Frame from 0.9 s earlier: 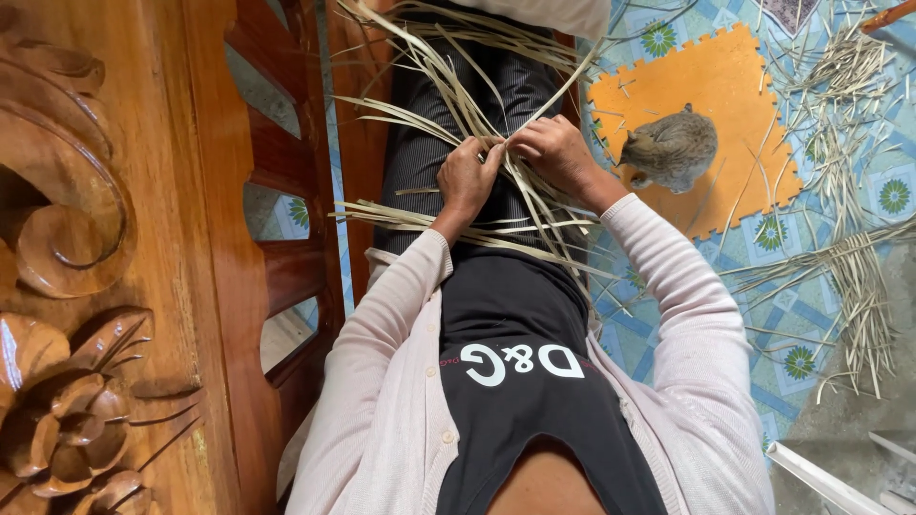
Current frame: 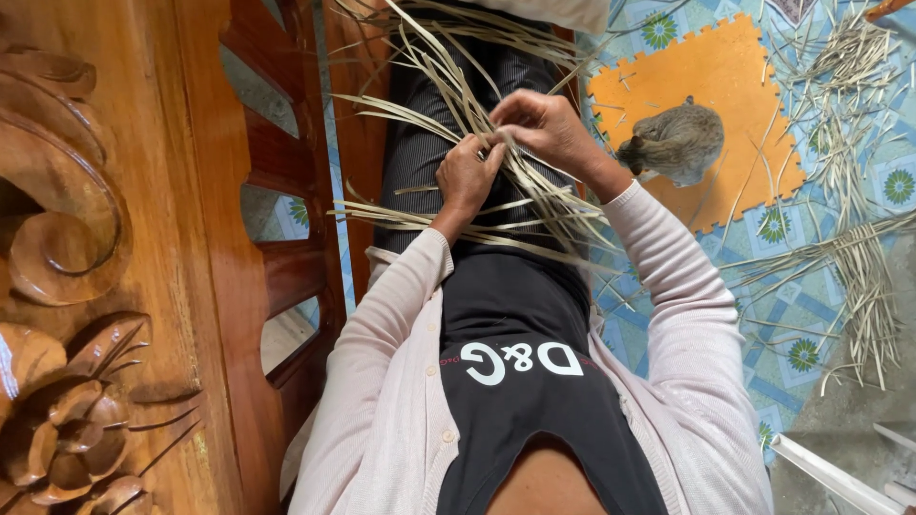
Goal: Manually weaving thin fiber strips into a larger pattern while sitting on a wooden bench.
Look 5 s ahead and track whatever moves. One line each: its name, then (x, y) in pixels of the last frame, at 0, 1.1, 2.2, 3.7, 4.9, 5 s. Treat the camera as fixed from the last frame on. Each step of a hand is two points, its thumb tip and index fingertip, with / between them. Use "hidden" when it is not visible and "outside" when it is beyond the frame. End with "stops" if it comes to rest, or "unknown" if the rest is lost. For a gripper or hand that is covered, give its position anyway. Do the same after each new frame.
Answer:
right hand: (497, 131)/(491, 123) (518, 163)/(523, 168) (500, 176)/(502, 165) (493, 155)/(496, 153) (499, 179)/(517, 147) (503, 175)/(517, 140)

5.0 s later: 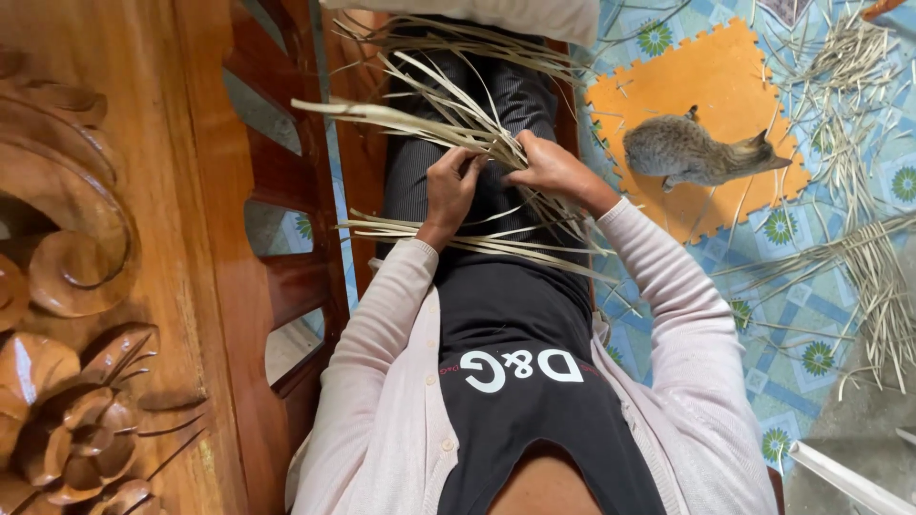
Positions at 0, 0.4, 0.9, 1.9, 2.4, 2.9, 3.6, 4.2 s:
partly woven bundle of fiber strips: (502, 147) (491, 151) (478, 163) (473, 159) (440, 134) (439, 109) (453, 105) (476, 145)
left hand: (487, 156)/(485, 156) (468, 136)/(474, 150) (474, 129)/(437, 125) (478, 126)/(468, 121) (389, 93)/(422, 108) (389, 69)/(421, 80) (404, 62)/(436, 74) (438, 98)/(467, 116)
right hand: (501, 183)/(513, 148) (511, 174)/(508, 147) (502, 183)/(494, 155) (509, 177)/(496, 152) (473, 227)/(461, 220) (488, 227)/(487, 223) (485, 253)/(483, 212) (468, 239)/(464, 217)

